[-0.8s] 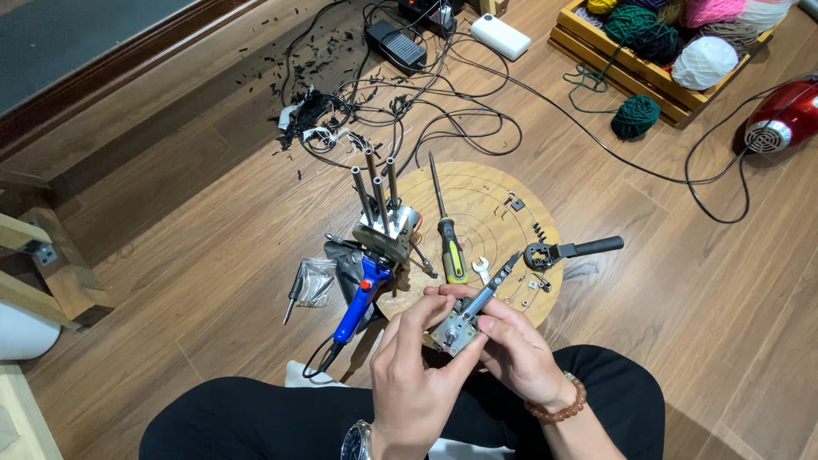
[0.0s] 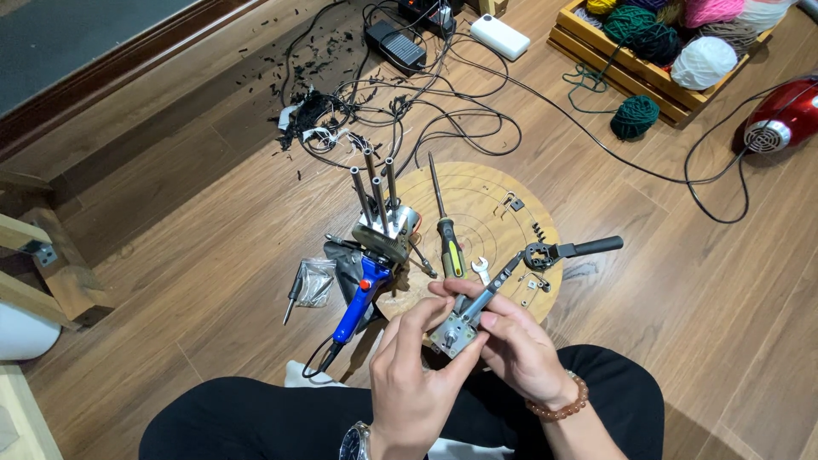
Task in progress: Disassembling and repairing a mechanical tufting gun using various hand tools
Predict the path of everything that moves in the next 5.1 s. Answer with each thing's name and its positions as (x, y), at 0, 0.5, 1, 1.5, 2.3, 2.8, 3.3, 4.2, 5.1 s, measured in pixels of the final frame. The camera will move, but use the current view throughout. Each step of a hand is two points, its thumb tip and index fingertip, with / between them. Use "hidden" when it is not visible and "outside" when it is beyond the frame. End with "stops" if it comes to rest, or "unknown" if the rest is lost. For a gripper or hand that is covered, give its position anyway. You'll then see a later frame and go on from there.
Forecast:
metal block with scissor shaft assembly: (470, 314) (470, 314) (471, 317) (486, 328) (495, 336) (491, 334) (490, 335) (479, 326) (478, 326)
thin dark pointed metal file: hidden hidden hidden (584, 271) (602, 280) (586, 284) (588, 289) (574, 284) (576, 284)
left hand: (477, 333)/(443, 302) (476, 333)/(442, 301) (479, 338)/(445, 308) (495, 354)/(456, 313) (504, 365)/(463, 323) (499, 360)/(459, 321) (495, 355)/(459, 323) (483, 344)/(453, 313) (476, 347)/(453, 300)
right hand: (483, 318)/(449, 284) (481, 318)/(446, 284) (502, 295)/(470, 266) (548, 284)/(539, 279) (563, 293)/(553, 290) (545, 308)/(530, 300) (545, 312)/(535, 303) (534, 302)/(523, 292) (523, 300)/(519, 286)

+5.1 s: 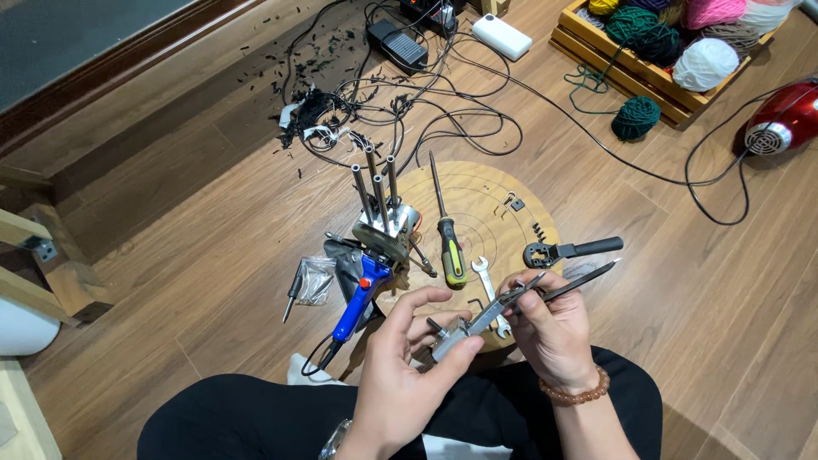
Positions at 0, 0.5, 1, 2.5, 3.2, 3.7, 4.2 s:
metal block with scissor shaft assembly: (478, 323) (478, 325) (476, 330) (462, 328) (462, 330) (460, 331) (454, 326)
thin dark pointed metal file: (576, 282) (576, 284) (578, 288) (570, 285) (569, 287) (569, 286) (556, 280)
left hand: (477, 344)/(453, 297) (477, 345)/(458, 302) (460, 330)/(476, 324) (472, 350)/(450, 292) (470, 352)/(451, 296) (471, 352)/(452, 296) (467, 344)/(463, 313)
right hand: (524, 298)/(519, 284) (521, 299)/(518, 283) (518, 302)/(511, 285) (515, 300)/(506, 288) (516, 300)/(504, 289) (516, 301)/(504, 290) (502, 292)/(491, 275)

